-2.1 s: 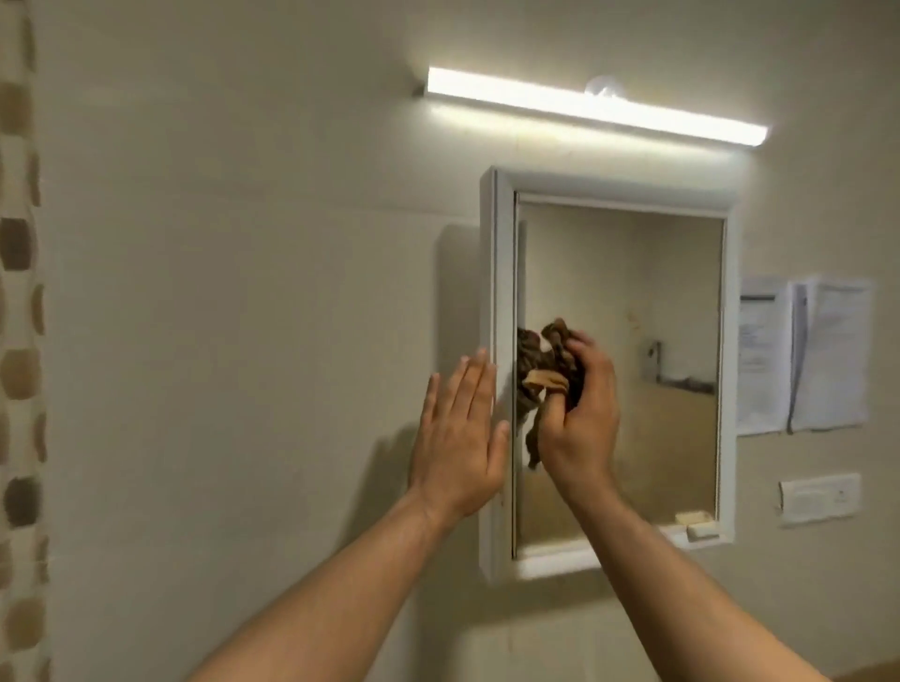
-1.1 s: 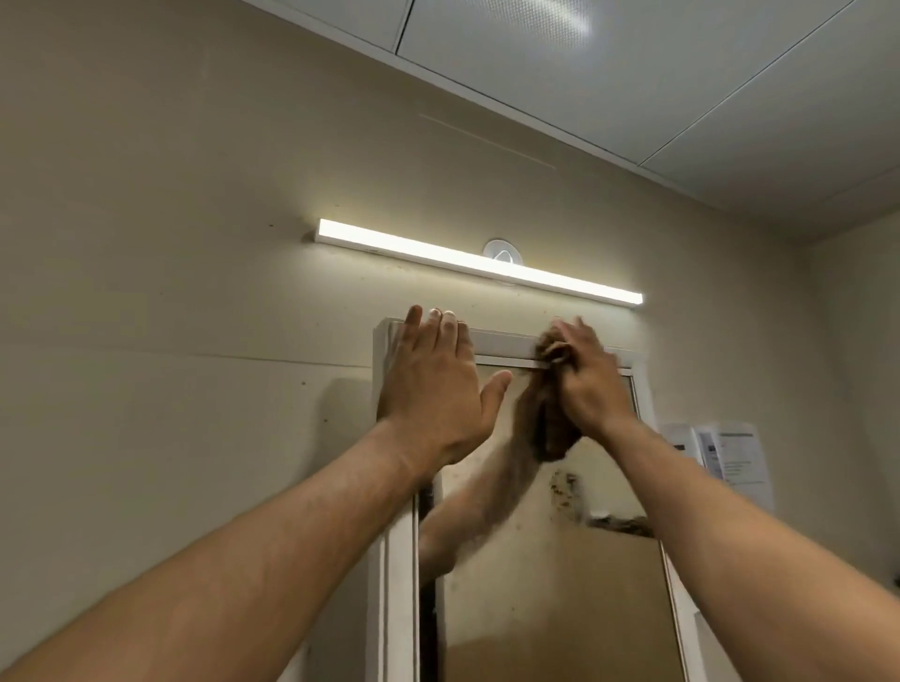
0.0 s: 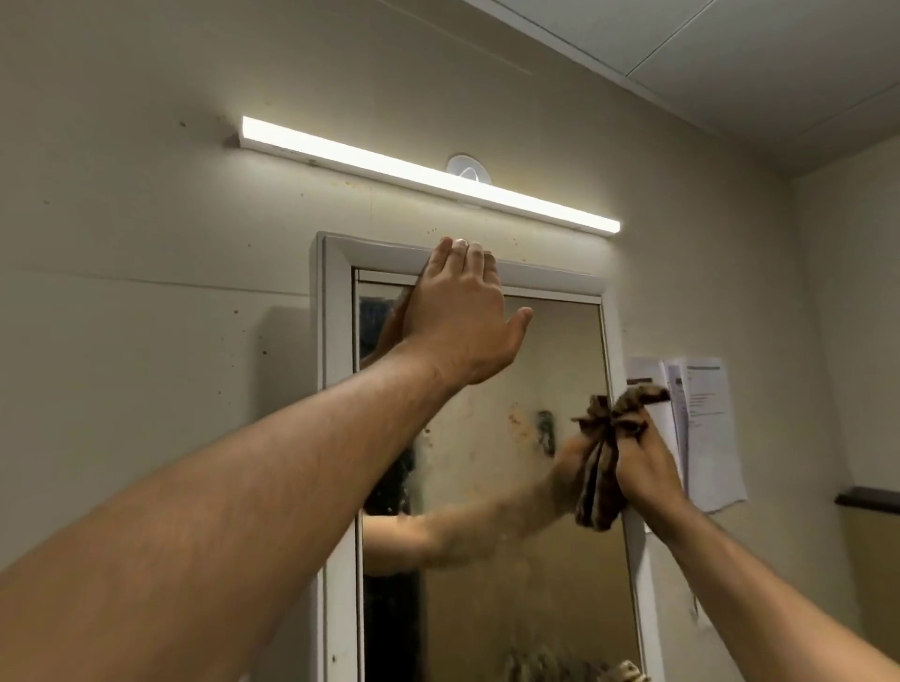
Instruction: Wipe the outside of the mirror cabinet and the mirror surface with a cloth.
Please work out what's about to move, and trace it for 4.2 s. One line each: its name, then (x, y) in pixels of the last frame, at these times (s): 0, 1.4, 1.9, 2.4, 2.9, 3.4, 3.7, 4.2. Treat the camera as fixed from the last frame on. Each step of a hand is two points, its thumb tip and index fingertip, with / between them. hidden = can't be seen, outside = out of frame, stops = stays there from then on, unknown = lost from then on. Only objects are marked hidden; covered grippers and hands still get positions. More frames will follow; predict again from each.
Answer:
brown checkered cloth: (616, 443) (647, 652) (601, 438) (343, 278) (358, 430) outside outside outside
left hand: (526, 304)/(481, 240) (438, 584)/(422, 482) (400, 557)/(369, 459) (288, 485)/(247, 401) (309, 481)/(276, 395) (360, 646)/(338, 541) outside/(289, 637) outside
right hand: (616, 412)/(594, 408) (652, 636)/(630, 640) (578, 460)/(575, 423) (328, 304)/(304, 257) (303, 491)/(286, 418) outside outside outside

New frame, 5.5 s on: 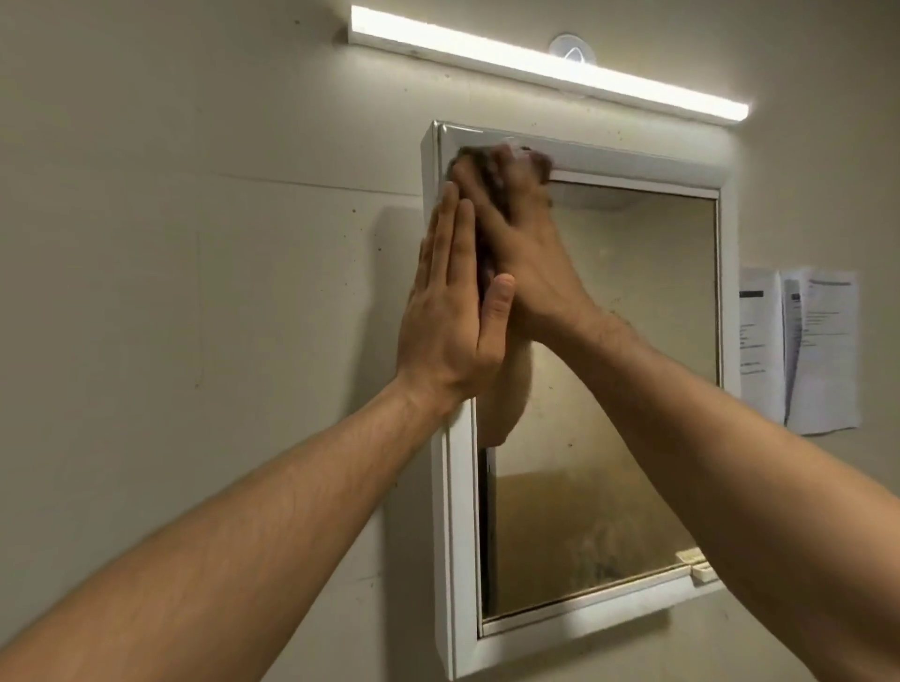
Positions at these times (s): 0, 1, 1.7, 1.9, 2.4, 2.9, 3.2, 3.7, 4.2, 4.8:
brown checkered cloth: (499, 176) (691, 206) (641, 176) (553, 128) (639, 263) (577, 321) (677, 309) (507, 311) (510, 425) (520, 520)
left hand: (499, 261)/(453, 198) (515, 280)/(463, 213) (512, 285)/(462, 212) (510, 281)/(457, 208) (507, 283)/(448, 216) (510, 320)/(461, 249) (511, 346)/(463, 278) (486, 346)/(440, 283) (503, 447)/(451, 375) (504, 496)/(457, 423)
right hand: (453, 239)/(466, 168) (664, 203)/(701, 182) (619, 185)/(655, 141) (515, 159)/(529, 110) (606, 266)/(644, 230) (557, 365)/(557, 306) (649, 316)/(673, 283) (479, 356)/(480, 299) (482, 454)/(485, 418) (492, 557)/(491, 516)

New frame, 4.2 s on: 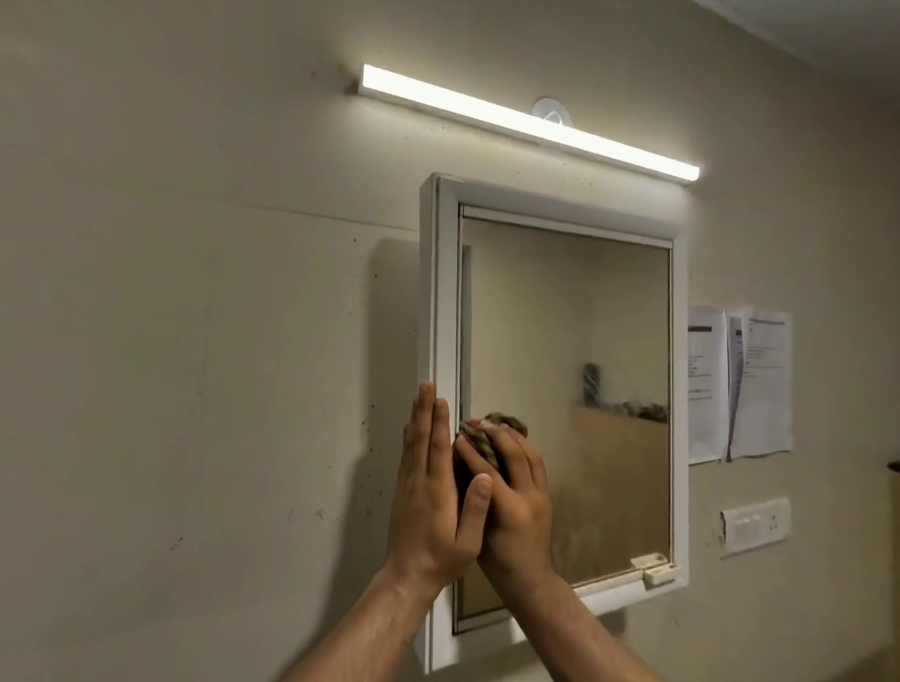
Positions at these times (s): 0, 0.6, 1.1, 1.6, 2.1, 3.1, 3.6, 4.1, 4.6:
brown checkered cloth: (489, 440) (495, 527) (601, 560) (636, 530) (642, 488) (514, 521) (599, 427) (597, 393) (502, 498)
left hand: (484, 459)/(439, 394) (482, 503)/(443, 437) (492, 536)/(463, 465) (490, 537)/(468, 466) (489, 536)/(467, 468) (486, 543)/(463, 470) (486, 480)/(459, 410) (485, 448)/(451, 388) (479, 461)/(447, 399)
right hand: (464, 466)/(467, 434) (469, 561)/(469, 524) (577, 570)/(618, 539) (621, 522)/(665, 522) (627, 469)/(670, 476) (479, 559)/(508, 499) (567, 428)/(615, 404) (562, 392)/(610, 371) (475, 556)/(474, 491)

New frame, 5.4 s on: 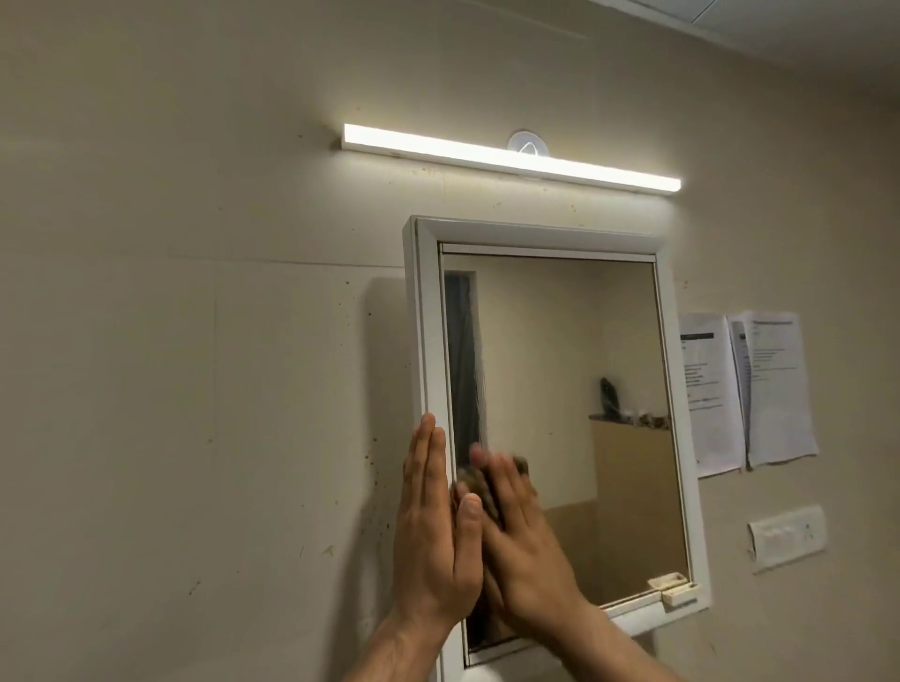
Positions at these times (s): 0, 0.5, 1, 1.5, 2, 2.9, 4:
brown checkered cloth: (489, 485) (533, 287) (477, 344) (628, 413) (618, 483) (501, 652) (529, 621)
left hand: (468, 484)/(440, 423) (471, 452)/(439, 393) (464, 450)/(435, 394) (467, 496)/(434, 436) (464, 524)/(430, 459) (474, 579)/(433, 513) (452, 596)/(434, 530)
right hand: (461, 536)/(462, 471) (519, 302)/(533, 251) (459, 372)/(468, 316) (602, 414)/(637, 388) (607, 479)/(645, 453) outside/(467, 630) (501, 645)/(521, 584)

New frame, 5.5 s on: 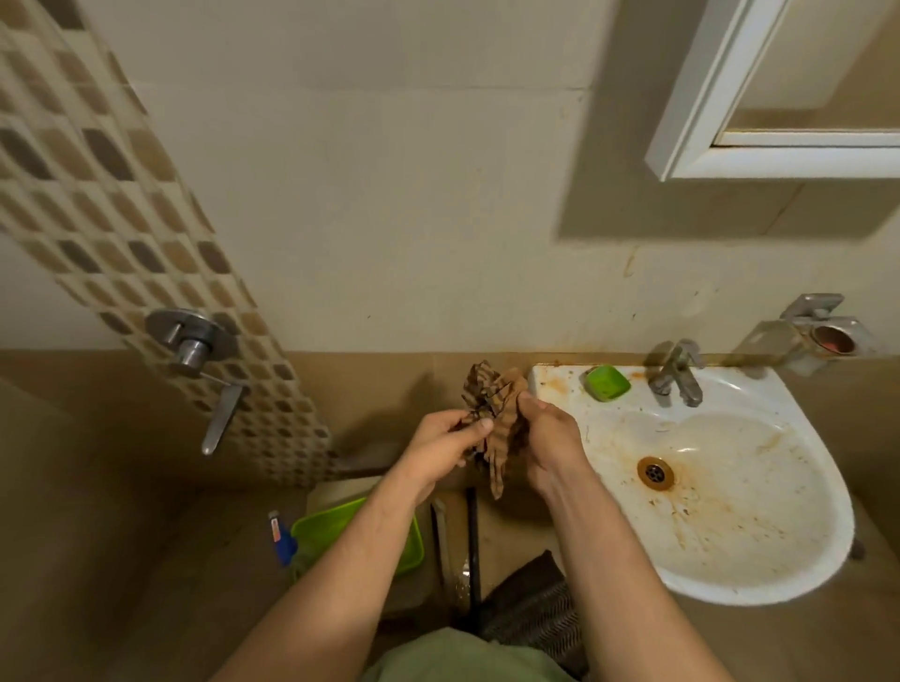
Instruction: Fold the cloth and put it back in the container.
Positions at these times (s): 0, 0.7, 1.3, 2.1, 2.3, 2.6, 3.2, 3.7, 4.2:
brown checkered cloth: (495, 419) (484, 404) (471, 395) (469, 376) (458, 382) (440, 414) (454, 447) (448, 431) (423, 417)
left hand: (491, 419)/(492, 424) (434, 376)/(415, 383) (340, 365)/(357, 370) (337, 333)/(349, 336) (339, 345)/(336, 337) (318, 387)/(330, 369) (392, 495)/(383, 433) (361, 424)/(353, 427) (299, 379)/(311, 393)
right hand: (524, 400)/(509, 400) (506, 375)/(503, 375) (603, 385)/(600, 385) (594, 319)/(583, 320) (527, 359)/(512, 383) (537, 363)/(535, 369) (509, 425)/(506, 414) (525, 399)/(521, 402) (510, 426)/(519, 421)

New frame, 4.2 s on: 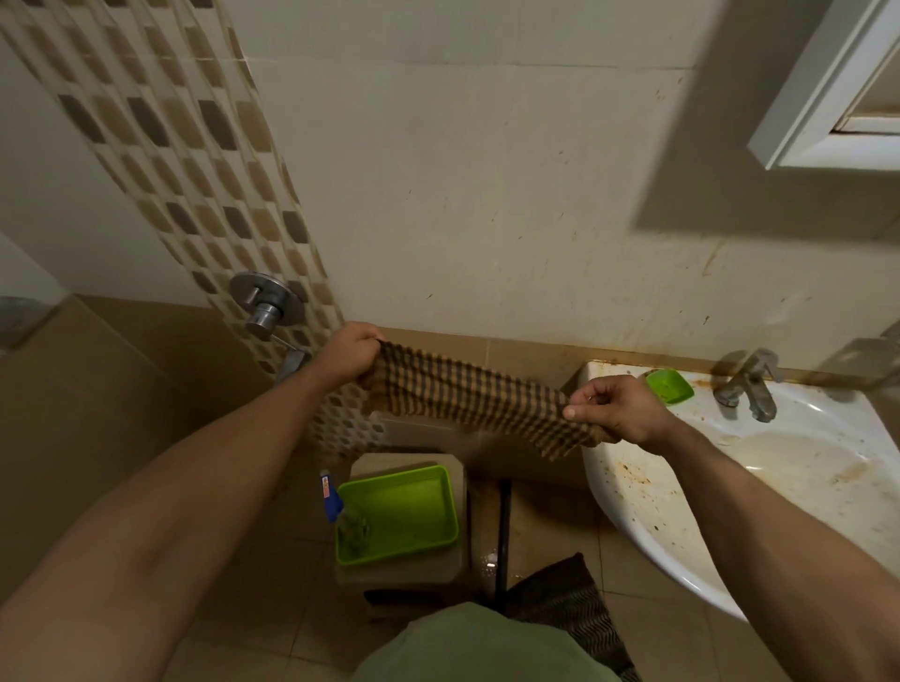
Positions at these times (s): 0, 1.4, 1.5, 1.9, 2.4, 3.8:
brown checkered cloth: (478, 397) (454, 436) (460, 428) (437, 405) (467, 403) (425, 458)
left hand: (364, 346)/(374, 361) (450, 395)/(447, 409) (442, 391)/(439, 406) (391, 377)/(393, 389) (429, 385)/(435, 390) (386, 464)/(373, 453)
right hand: (566, 416)/(575, 412) (485, 445)/(470, 377) (475, 443)/(463, 387) (497, 391)/(499, 408) (495, 383)/(492, 386) (457, 454)/(463, 438)

